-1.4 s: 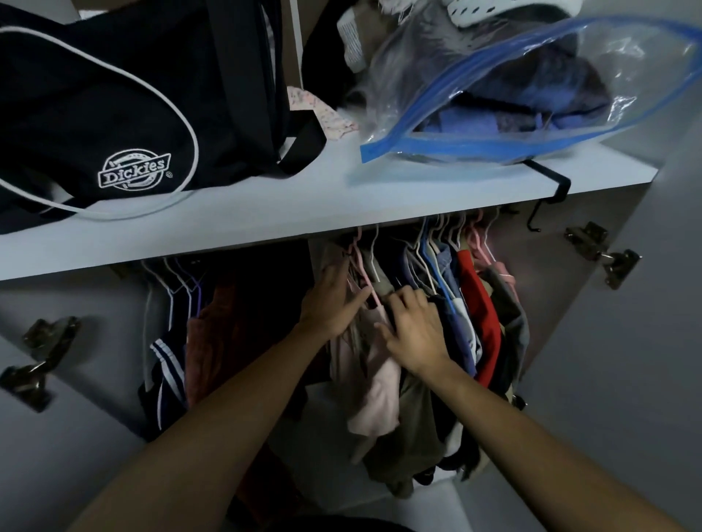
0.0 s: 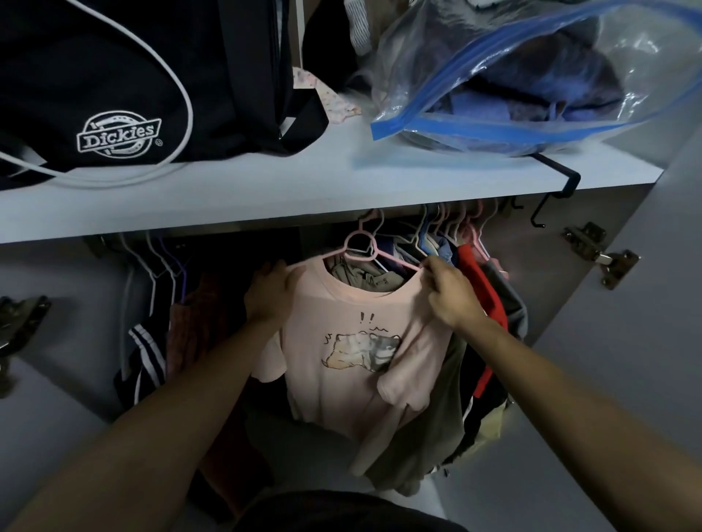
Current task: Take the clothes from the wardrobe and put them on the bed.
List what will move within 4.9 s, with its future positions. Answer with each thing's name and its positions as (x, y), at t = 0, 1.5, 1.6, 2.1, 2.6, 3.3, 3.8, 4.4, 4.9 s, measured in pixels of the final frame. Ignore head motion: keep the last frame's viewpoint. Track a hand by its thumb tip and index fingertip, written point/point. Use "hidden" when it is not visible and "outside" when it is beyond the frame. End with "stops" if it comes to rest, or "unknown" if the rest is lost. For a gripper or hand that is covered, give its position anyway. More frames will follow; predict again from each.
pink cartoon shirt on pink hanger: (356, 353) outside outside hidden hidden hidden hidden hidden hidden
left hand: (298, 266)/(285, 272) outside outside unknown
right hand: (437, 288)/(424, 277) outside outside unknown

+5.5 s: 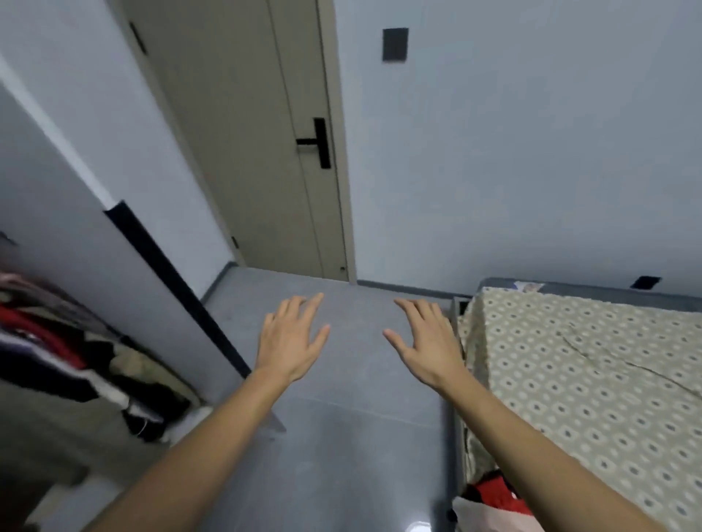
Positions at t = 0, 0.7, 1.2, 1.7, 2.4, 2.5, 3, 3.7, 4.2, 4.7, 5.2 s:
olive zip jacket on white hanger: (55, 439) (55, 439) (55, 439) (55, 439) (25, 413) (29, 407) (30, 403) outside outside (48, 448) (224, 433)
left hand: (325, 323)/(316, 294) outside outside outside outside outside outside outside outside outside (141, 393)/(132, 404)
right hand: (387, 326)/(398, 301) (75, 393)/(87, 360) outside outside outside outside outside outside outside (16, 368)/(44, 362) (239, 382)/(262, 382)

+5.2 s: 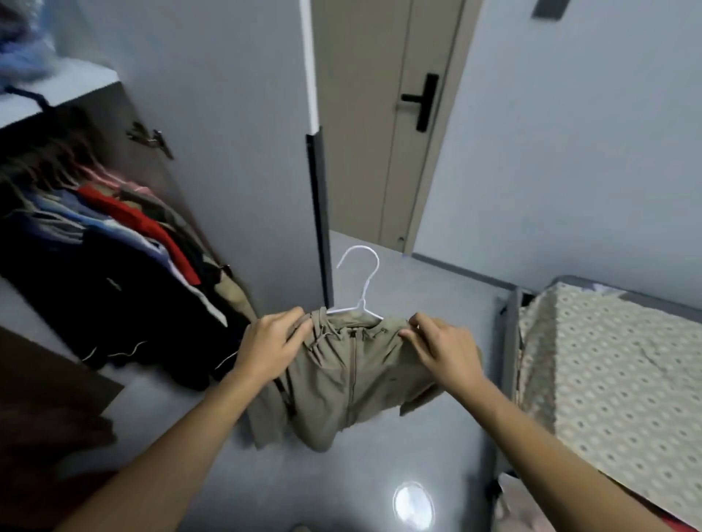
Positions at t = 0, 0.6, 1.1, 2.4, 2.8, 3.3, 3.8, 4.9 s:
olive zip jacket on white hanger: (346, 373) (596, 433) (665, 506) outside outside outside stops
left hand: (308, 320)/(293, 329) (598, 358)/(559, 350) outside/(679, 417) outside outside outside (549, 233)/(529, 202) (80, 401)/(7, 407)
right hand: (403, 329)/(418, 334) outside outside outside outside outside (627, 259)/(632, 235) (160, 340)/(133, 313)

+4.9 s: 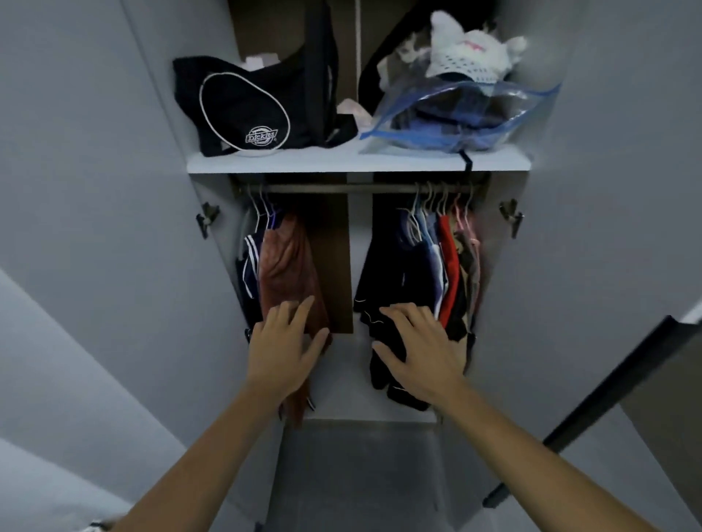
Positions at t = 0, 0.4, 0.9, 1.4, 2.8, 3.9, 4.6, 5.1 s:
rust velvet pants on purple hanger: (291, 280) (291, 280) (289, 273) (293, 278) (262, 312) outside outside hidden
left hand: (324, 327)/(309, 298) (277, 268)/(264, 255) (276, 248)/(261, 239) (275, 241)/(265, 246) (226, 285)/(211, 301) outside unknown
right hand: (377, 339)/(384, 310) (313, 260)/(320, 243) (285, 233)/(287, 216) (275, 229)/(274, 217) (250, 251)/(268, 249) (92, 479)/(72, 494) unknown

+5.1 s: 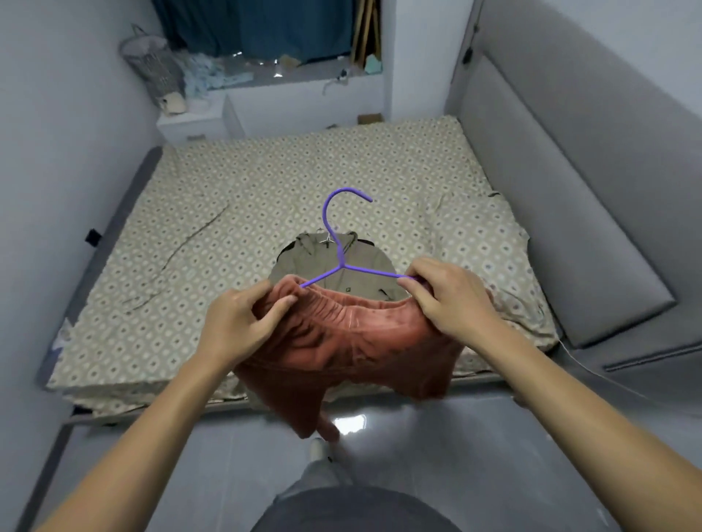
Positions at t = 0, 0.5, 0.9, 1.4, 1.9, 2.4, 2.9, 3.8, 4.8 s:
rust velvet pants on purple hanger: (349, 351) (295, 293) (303, 271) (324, 280) (319, 260) (227, 350) stops
left hand: (291, 296)/(258, 312) (253, 238)/(234, 251) (274, 215)/(263, 223) (289, 235)/(286, 234) (285, 218)/(279, 210) (179, 200)/(158, 194) outside unknown
right hand: (402, 279)/(412, 286) (346, 235)/(338, 237) (358, 221)/(349, 216) (360, 230)/(356, 227) (336, 210)/(335, 204) (224, 177)/(218, 168) outside unknown

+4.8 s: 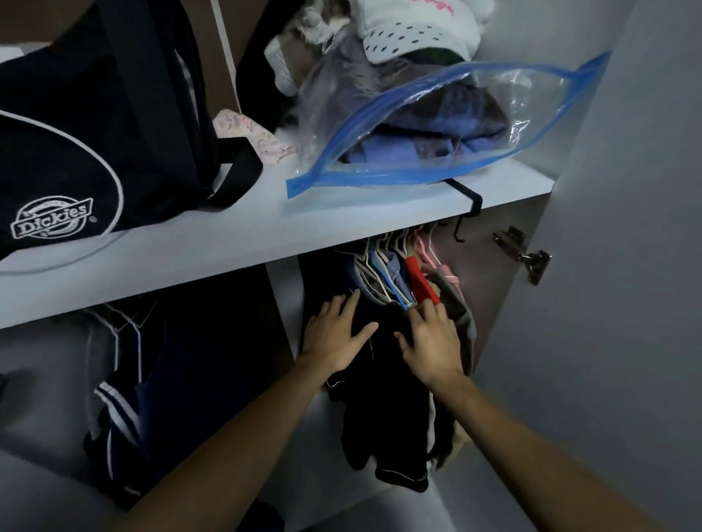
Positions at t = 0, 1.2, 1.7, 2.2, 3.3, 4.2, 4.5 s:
dark navy velvet top on cream hanger: (382, 384) (382, 378) (370, 383) (372, 407) outside hidden hidden
left hand: (374, 321)/(353, 288) (313, 282)/(310, 288) (307, 283)/(302, 293) (314, 324)/(303, 343) outside unknown
right hand: (399, 339)/(412, 320) (442, 307)/(444, 290) (443, 293)/(446, 273) (470, 338)/(485, 341) unknown

